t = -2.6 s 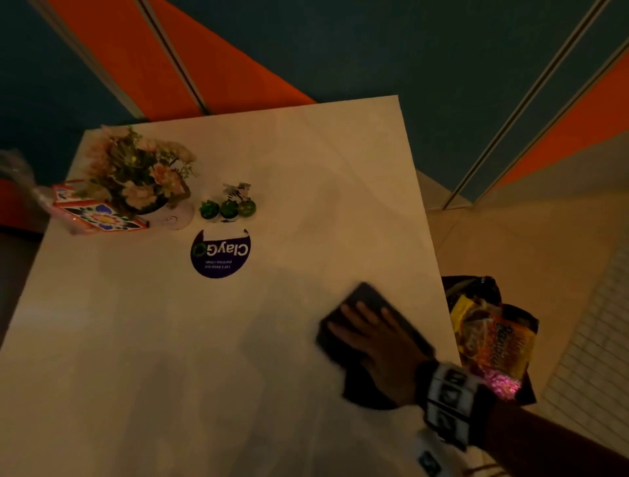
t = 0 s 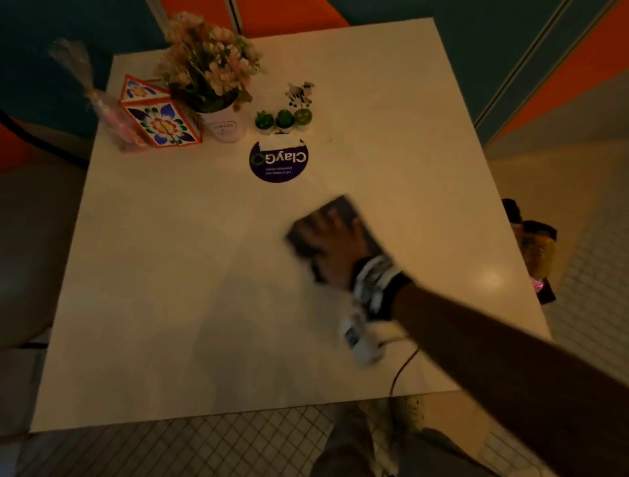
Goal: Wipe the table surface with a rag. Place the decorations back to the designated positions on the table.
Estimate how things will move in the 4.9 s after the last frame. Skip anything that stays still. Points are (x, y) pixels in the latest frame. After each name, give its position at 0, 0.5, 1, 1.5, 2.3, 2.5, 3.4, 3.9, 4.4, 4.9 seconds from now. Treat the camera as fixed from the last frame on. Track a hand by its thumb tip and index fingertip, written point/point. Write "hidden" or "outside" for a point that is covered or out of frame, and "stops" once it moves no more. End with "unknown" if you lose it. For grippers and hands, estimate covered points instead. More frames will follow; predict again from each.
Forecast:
mini succulent with cow figure: (303, 114) (303, 114) (303, 114) (303, 114) (303, 114) (303, 114) (303, 114) (302, 113) (367, 121) (392, 134)
mini dark green succulent: (284, 121) (284, 121) (284, 121) (284, 121) (284, 121) (284, 121) (284, 121) (284, 121) (288, 118) (299, 124)

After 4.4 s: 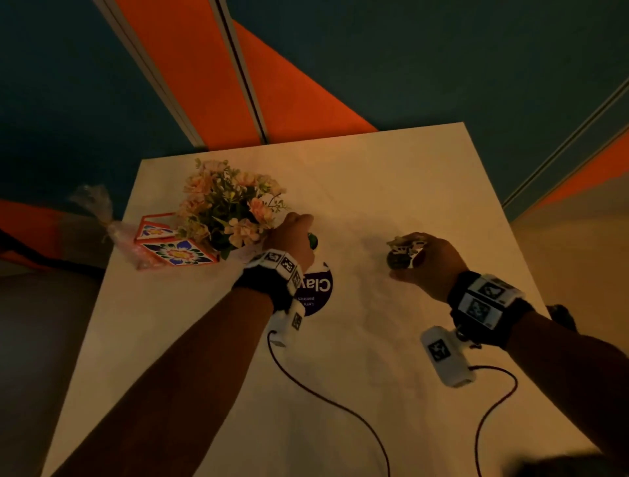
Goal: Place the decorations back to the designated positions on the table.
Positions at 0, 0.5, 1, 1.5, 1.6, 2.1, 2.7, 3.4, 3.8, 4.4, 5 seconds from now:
mini succulent with cow figure: (401, 256) (430, 269) (438, 273) stops
mini dark green succulent: (312, 241) (324, 248) (397, 279) stops
mini spiky green succulent: (285, 243) (285, 243) (285, 243) (285, 243) (285, 243) (290, 244) hidden hidden (364, 283) stops
pot of pink flowers: (231, 208) (231, 208) (231, 208) (231, 208) (231, 208) (231, 208) (231, 208) (231, 208) (231, 208) (233, 212) (290, 232)
left hand: (306, 247)/(310, 216) (323, 255)/(326, 232) (401, 288)/(399, 266) (408, 285)/(402, 261) (408, 288)/(404, 258) (286, 259)/(289, 228) unknown
right hand: (387, 273)/(395, 249) (416, 286)/(424, 259) (429, 291)/(430, 263) (426, 288)/(429, 261) (425, 289)/(428, 261) (474, 328)/(481, 316) unknown

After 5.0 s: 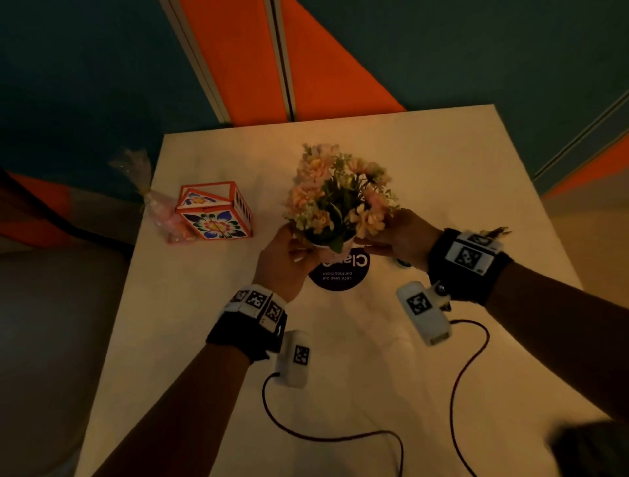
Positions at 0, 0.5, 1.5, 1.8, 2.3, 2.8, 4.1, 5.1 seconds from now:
pot of pink flowers: (340, 202) (350, 220) stops
colorful patterned house-shaped box: (214, 212) (214, 212) (214, 212) (218, 212) (219, 215) (226, 229) (264, 252) (269, 251)
pink item in cellophane bag: (162, 211) (162, 211) (162, 211) (162, 211) (162, 211) (162, 211) (162, 211) (175, 228)
left hand: (326, 251)/(307, 230) (335, 270)/(318, 245) (247, 267)/(238, 259) (199, 229)/(190, 191) (201, 231)/(189, 179) (212, 239)/(208, 205) (233, 273)/(228, 222) (191, 238)/(177, 223)
right hand: (359, 236)/(358, 227) (389, 223)/(375, 229) (383, 323)/(377, 324) (312, 330)/(308, 325) (243, 298)/(244, 278) (227, 242)/(226, 192) (269, 254)/(263, 224) (386, 461)/(386, 457)

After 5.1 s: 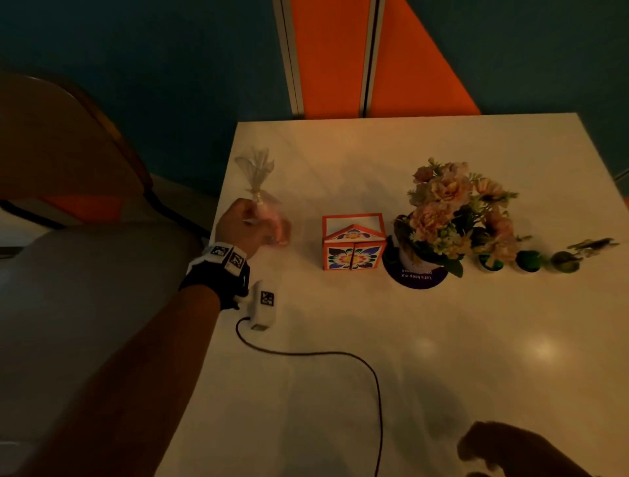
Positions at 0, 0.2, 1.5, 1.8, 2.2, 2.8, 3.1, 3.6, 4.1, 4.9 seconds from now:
pink item in cellophane bag: (266, 212) (284, 236) (291, 236) (292, 235) (296, 230) stops
left hand: (279, 223)/(264, 208) (291, 246)/(279, 227) (293, 243)/(288, 227) (295, 247)/(288, 231) (296, 270)/(288, 268) (360, 243)/(366, 203) (364, 241)/(370, 204) (418, 289)/(407, 279) (436, 282)/(418, 268) (511, 278)/(515, 243)
right hand: (477, 465)/(475, 461) (444, 437)/(439, 440) (349, 242)/(336, 211) (350, 243)/(337, 211) (411, 358)/(411, 352) (439, 272)/(460, 234) (434, 263)/(448, 222) (441, 262)/(449, 215) (446, 266)/(451, 236) (544, 277)/(522, 245)

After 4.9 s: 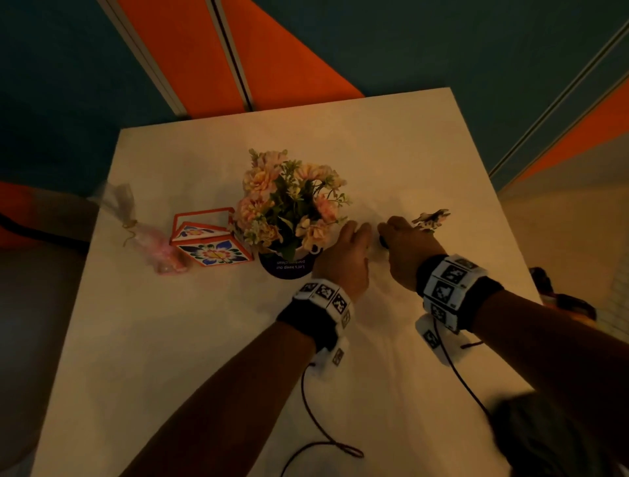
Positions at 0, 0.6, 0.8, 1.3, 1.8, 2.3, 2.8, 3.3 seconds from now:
mini succulent with cow figure: (428, 222) (428, 222) (428, 222) (428, 222) (422, 231) (399, 236) stops
mini dark green succulent: (385, 240) (370, 243) (363, 242) (369, 241) stops
left hand: (364, 258)/(368, 224) (349, 246)/(349, 227) (347, 247)/(350, 236) (356, 255)/(357, 225) (374, 251)/(373, 223) (374, 246)/(373, 225) (374, 247)/(372, 218) (351, 248)/(346, 222)
right hand: (394, 254)/(380, 224) (380, 251)/(373, 237) (371, 249)/(365, 236) (397, 260)/(395, 246) (412, 252)/(426, 222) (390, 247)/(395, 229) stops

